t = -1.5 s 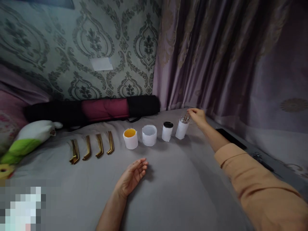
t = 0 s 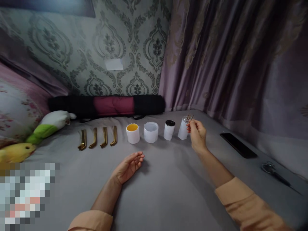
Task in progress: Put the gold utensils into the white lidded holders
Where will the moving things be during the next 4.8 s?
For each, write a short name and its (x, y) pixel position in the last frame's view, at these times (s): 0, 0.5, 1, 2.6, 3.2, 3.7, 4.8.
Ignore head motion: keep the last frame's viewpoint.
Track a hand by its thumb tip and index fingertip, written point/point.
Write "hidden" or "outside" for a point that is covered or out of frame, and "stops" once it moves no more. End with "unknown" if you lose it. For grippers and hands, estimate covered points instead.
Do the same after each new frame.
left hand: (138, 155)/(142, 153) (139, 155)/(141, 153) (138, 154)/(141, 153) (117, 138)/(116, 137) (117, 140)/(115, 140) (115, 142)/(115, 140) (113, 142)/(114, 141)
right hand: (192, 121)/(189, 122) (167, 134)/(165, 136) (159, 141)/(157, 144) (159, 144)/(156, 146) stops

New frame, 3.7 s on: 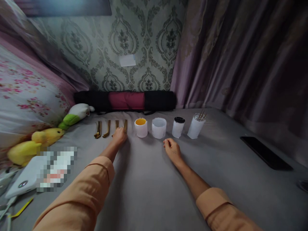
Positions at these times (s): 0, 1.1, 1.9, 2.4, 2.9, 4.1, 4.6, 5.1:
left hand: (125, 134)/(125, 133) (123, 134)/(124, 133) (123, 135)/(125, 134) (124, 134)/(125, 134) (123, 133)/(124, 133) (130, 131)/(130, 131) (133, 136)/(134, 134) (135, 137)/(135, 136)

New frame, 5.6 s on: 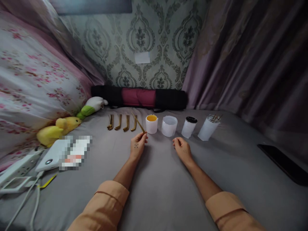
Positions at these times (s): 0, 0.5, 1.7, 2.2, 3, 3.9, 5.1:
gold utensil: (141, 126) (141, 117) (173, 135) (173, 138) (168, 141) (175, 139) (178, 142)
left hand: (147, 134)/(147, 132) (147, 137)/(149, 133) (155, 145)/(158, 141) (156, 145)/(159, 142) (155, 144)/(158, 142) (158, 141)/(161, 144) (163, 150)/(166, 149)

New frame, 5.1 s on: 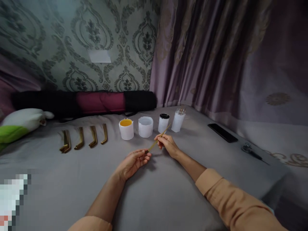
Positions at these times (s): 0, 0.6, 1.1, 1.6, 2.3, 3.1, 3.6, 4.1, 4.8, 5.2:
gold utensil: (158, 139) (159, 140) (156, 142) (158, 141) (159, 142) (159, 141) (164, 139) (179, 127) (193, 105) (194, 98)
left hand: (146, 153)/(149, 150) (147, 153)/(149, 151) (146, 153)/(149, 151) (146, 153)/(148, 151) (146, 153)/(148, 151) (146, 152)/(148, 152) (144, 152)/(147, 149) (142, 151)/(145, 148) (139, 150)/(142, 147) (138, 150)/(141, 146)
right hand: (158, 138)/(156, 140) (159, 138)/(156, 140) (164, 133)/(161, 136) (172, 127)/(167, 130) (172, 128)/(169, 131) (173, 129)/(170, 131) (178, 127)/(176, 129) (194, 116)/(192, 117) (211, 93)/(207, 94) (211, 83)/(206, 85)

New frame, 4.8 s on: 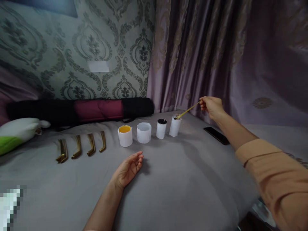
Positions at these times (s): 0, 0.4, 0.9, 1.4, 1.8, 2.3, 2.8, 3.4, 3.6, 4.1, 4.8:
gold utensil: (188, 110) (188, 104) (186, 104) (184, 106) (183, 108) (181, 111) (180, 113) (180, 114) stops
right hand: (203, 99)/(200, 100) (203, 90)/(198, 92) (197, 89)/(193, 91) (192, 91)/(189, 93) (188, 95)/(185, 98) (185, 101)/(183, 103) (183, 105)/(181, 107) (182, 109)/(180, 110) (181, 109)/(180, 112) (181, 112)/(181, 114) (181, 111)/(181, 115)

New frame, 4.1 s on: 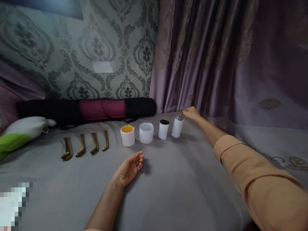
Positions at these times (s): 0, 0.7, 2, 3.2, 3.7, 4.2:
right hand: (184, 113)/(183, 115) (183, 112)/(183, 115) (189, 106)/(187, 109) (190, 113)/(188, 116) (182, 124)/(180, 125) (166, 136)/(164, 138)

